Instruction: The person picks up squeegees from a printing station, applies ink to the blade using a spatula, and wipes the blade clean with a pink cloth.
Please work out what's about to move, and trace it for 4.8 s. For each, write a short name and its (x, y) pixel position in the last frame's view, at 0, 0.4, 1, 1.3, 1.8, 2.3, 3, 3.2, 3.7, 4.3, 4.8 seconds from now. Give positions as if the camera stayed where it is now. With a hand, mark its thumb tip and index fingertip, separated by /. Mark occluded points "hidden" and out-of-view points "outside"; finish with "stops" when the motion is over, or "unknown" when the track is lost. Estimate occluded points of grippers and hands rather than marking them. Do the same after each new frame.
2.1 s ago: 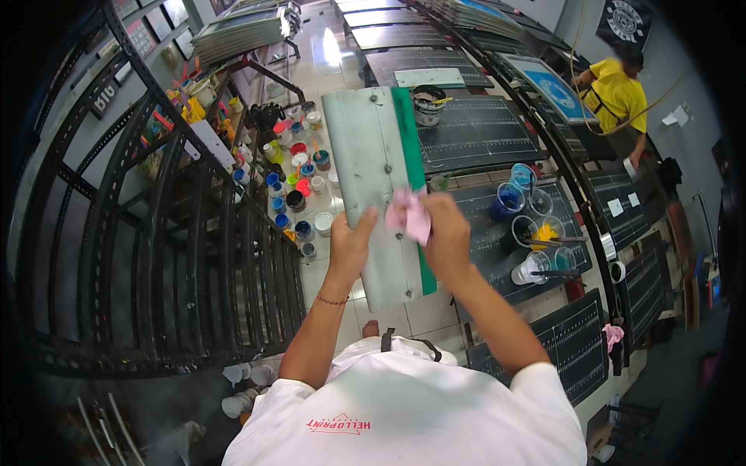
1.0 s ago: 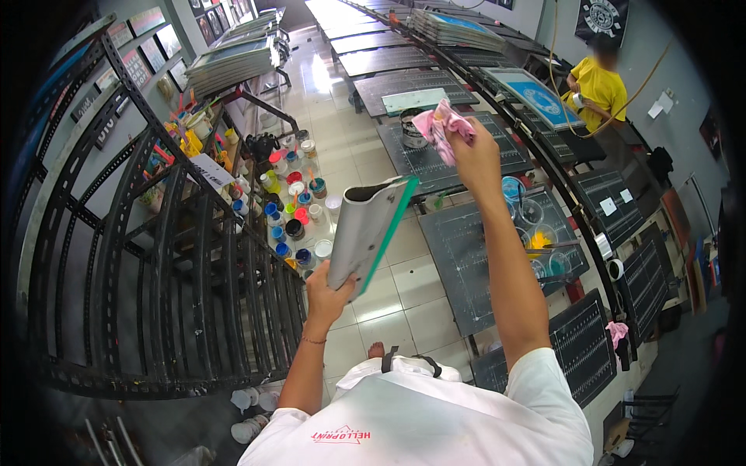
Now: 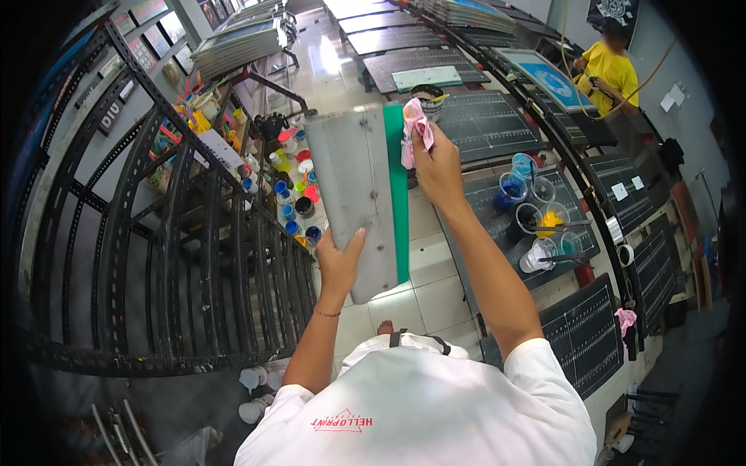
metal squeegee with bright green blade: (362, 198) (310, 164) (379, 217) (380, 222) (389, 204) (356, 223) (355, 187) (424, 157) (625, 314) (597, 295) (611, 297)
ink-stained pink cloth: (415, 130) (415, 256) (455, 176) (462, 160) (371, 243) (440, 106) (489, 255) (557, 317) (576, 438) (540, 454) (572, 425)
left hand: (361, 229)/(353, 219) (297, 171)/(302, 168) (353, 207)/(370, 200) (360, 210)/(380, 209) (368, 208)/(392, 215) (360, 235)/(382, 242) (339, 180)/(356, 184) (390, 141)/(410, 144) (624, 302)/(614, 299) (602, 277)/(588, 278) (604, 336)/(603, 334)
right hand: (413, 128)/(414, 138) (421, 255)/(422, 250) (452, 187)/(455, 168) (454, 172)/(453, 152) (379, 243)/(375, 225) (441, 105)/(443, 107) (498, 258)/(492, 248) (566, 319)/(568, 307) (581, 443)/(586, 435) (548, 460)/(549, 454) (576, 428)/(577, 421)

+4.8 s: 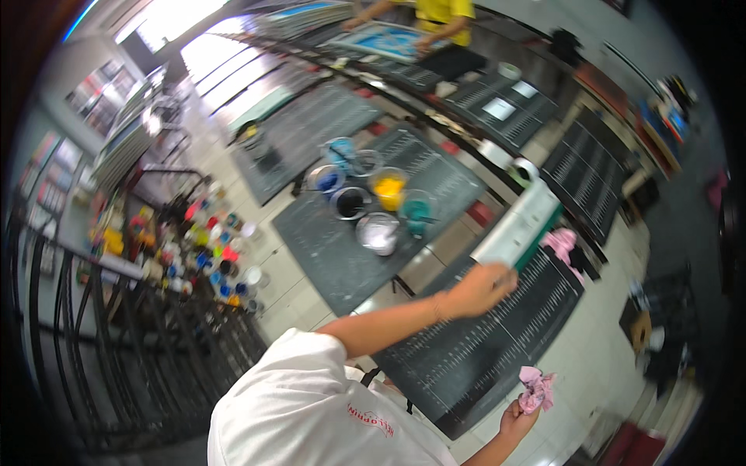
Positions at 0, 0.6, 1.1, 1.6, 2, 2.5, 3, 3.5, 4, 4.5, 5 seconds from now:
paint-marked metal squeegee with dark green blade: (259, 111) (259, 111) (259, 111) (260, 116) (267, 120) (243, 109) (201, 114) (201, 116) (205, 115) (207, 114) (212, 110)
ink-stained pink cloth: (536, 389) (338, 229) (281, 182) (298, 189) (301, 190) (259, 159) stops
lime green ink spatula: (248, 133) (248, 133) (248, 133) (248, 133) (248, 133) (248, 133) (243, 130) (262, 149) (271, 156) (274, 164) (268, 144)
left hand: (511, 286)/(510, 283) (224, 204)/(234, 211) (227, 131)/(228, 135) (249, 119)/(246, 120) (261, 122)/(256, 125) (239, 116)/(239, 124) (200, 124)/(208, 127) (199, 128)/(208, 130) (204, 126)/(213, 129) (205, 124)/(215, 126) (211, 120)/(219, 122)
right hand: (542, 392)/(541, 383) (363, 240)/(356, 233) (296, 182)/(292, 181) (297, 194)/(307, 192) (293, 204)/(323, 195) (276, 142)/(289, 146) (253, 134)/(261, 133) (272, 165)/(279, 159) (278, 176)/(285, 170) (279, 185)/(287, 178) (269, 166)/(279, 167)

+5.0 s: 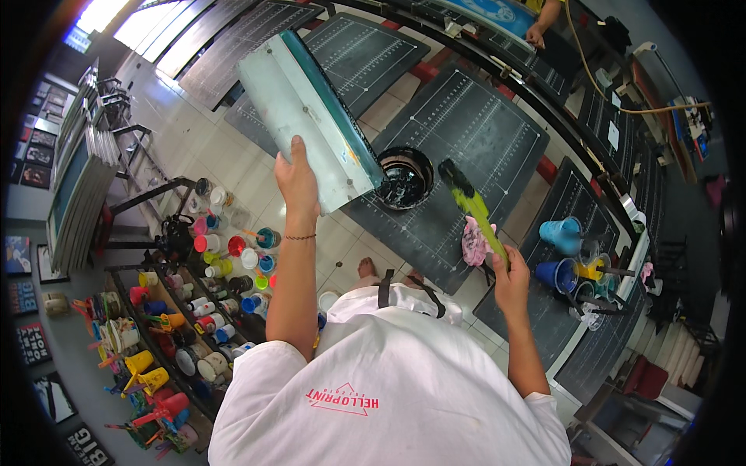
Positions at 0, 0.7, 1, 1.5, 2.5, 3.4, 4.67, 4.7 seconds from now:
paint-marked metal squeegee with dark green blade: (310, 121) (312, 120) (312, 119) (315, 119) (332, 105) (350, 115) (319, 123) (320, 123)
lime green ink spatula: (474, 207) (465, 223) (468, 225) (462, 221) (442, 190) (450, 102) (445, 238) (445, 238)
left hand: (296, 138)/(302, 137) (301, 137)/(307, 138) (300, 136)/(306, 136) (305, 135)/(309, 136) (337, 140)/(326, 147) (347, 164)/(334, 170) (305, 145)/(320, 141) (305, 144)/(320, 139)
right hand: (495, 254)/(497, 247) (489, 260)/(495, 250) (488, 261)/(495, 252) (491, 264)/(495, 256) (469, 233)/(478, 222) (485, 151)/(493, 148) (471, 259)/(459, 275) (469, 259)/(457, 274)

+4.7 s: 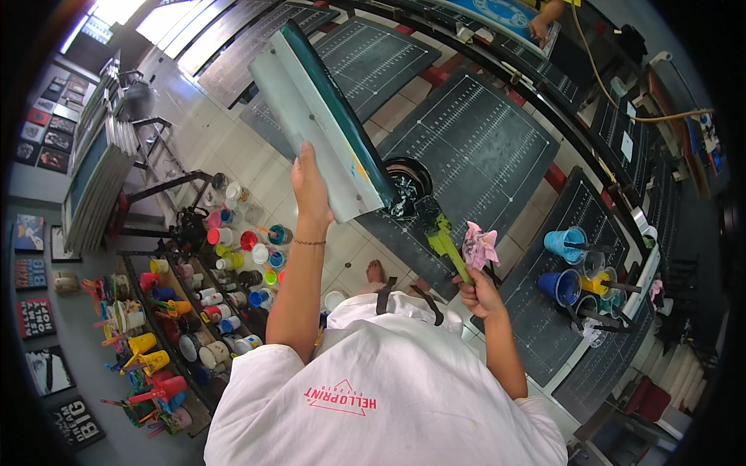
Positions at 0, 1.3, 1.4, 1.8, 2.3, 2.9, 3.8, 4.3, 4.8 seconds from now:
paint-marked metal squeegee with dark green blade: (323, 125) (330, 107) (336, 107) (360, 114) (371, 124) (321, 109) (311, 107) (339, 106) (359, 124)
lime green ink spatula: (446, 242) (463, 230) (463, 220) (468, 160) (500, 72) (435, 239) (407, 233) (401, 126) (432, 24)
left hand: (307, 144)/(323, 140) (310, 129)/(331, 125) (315, 130)/(334, 127) (337, 139)/(348, 138) (343, 150)/(351, 147) (329, 126)/(360, 130) (323, 124)/(355, 125) (342, 130)/(378, 143) (356, 151)/(387, 170)
right hand: (470, 265)/(457, 280) (504, 272)/(507, 261) (504, 260)/(507, 251) (515, 209)/(517, 206) (543, 118)/(537, 122) (492, 277)/(495, 265) (462, 271)/(469, 254) (469, 175)/(483, 166) (509, 70)/(512, 83)

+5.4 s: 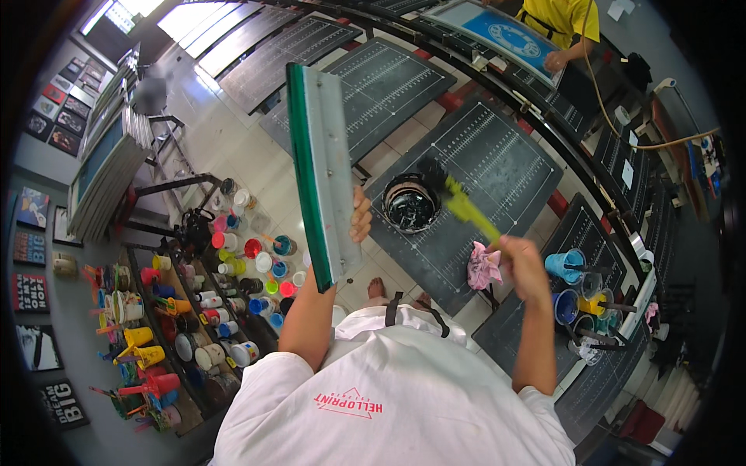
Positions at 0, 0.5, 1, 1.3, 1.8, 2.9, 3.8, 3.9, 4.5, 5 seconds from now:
paint-marked metal squeegee with dark green blade: (323, 172) (312, 189) (314, 183) (318, 173) (338, 151) (318, 143) (324, 125) (321, 124) (330, 147) (364, 182)
lime green ink spatula: (463, 206) (441, 251) (437, 255) (444, 265) (450, 266) (441, 260) (444, 233) (445, 238) (505, 200) (488, 172)
left hand: (324, 203)/(354, 205) (317, 209)/(345, 212) (316, 203)/(343, 205) (321, 192)/(343, 198) (323, 156)/(352, 159) (306, 160)/(315, 156) (325, 145)/(319, 152) (322, 144)/(316, 149) (326, 192)/(313, 185) (337, 231)/(315, 228)
right hand: (503, 235)/(488, 252) (467, 274)/(457, 288) (456, 281)/(443, 292) (461, 295)/(448, 306) (483, 309)/(491, 299) (462, 289)/(449, 302) (466, 269)/(478, 261) (469, 273)/(479, 264) (520, 258)/(513, 252) (513, 241)/(526, 231)

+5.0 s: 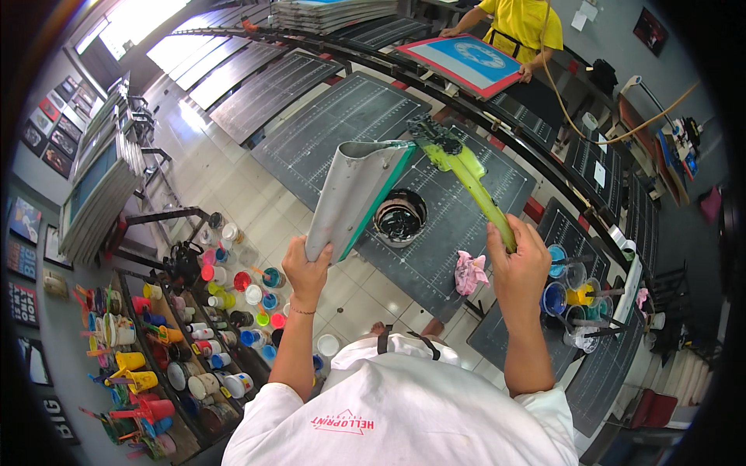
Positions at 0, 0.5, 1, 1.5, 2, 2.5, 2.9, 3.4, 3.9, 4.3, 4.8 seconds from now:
paint-marked metal squeegee with dark green blade: (356, 198) (307, 199) (304, 195) (308, 197) (359, 247) (384, 286) (399, 300) (416, 302) (427, 322) (416, 322) (400, 316)
ink-stained pink cloth: (470, 273) (470, 273) (468, 272) (521, 277) (483, 296) (489, 313) (493, 337) (484, 310) (478, 292) (463, 279) (535, 211)
lime green ink spatula: (464, 172) (427, 220) stops
left hand: (332, 243)/(311, 242) (292, 229)/(303, 224) (286, 222)/(301, 214) (296, 226)/(306, 216) (364, 277)/(359, 263) (403, 316)/(382, 302) (411, 325)/(396, 312) (414, 334)/(404, 320) (432, 351)/(419, 336) (421, 354)/(405, 343) (404, 360)/(385, 350)
right hand: (492, 229)/(504, 220) (446, 223)/(460, 219) (471, 269)/(482, 265) (522, 284)/(522, 270) (469, 300)/(477, 270) (479, 297)/(475, 286) (478, 323)/(482, 306) (458, 276)/(459, 258) (441, 236)/(436, 220) (430, 238)/(430, 219) (487, 137)/(471, 126)

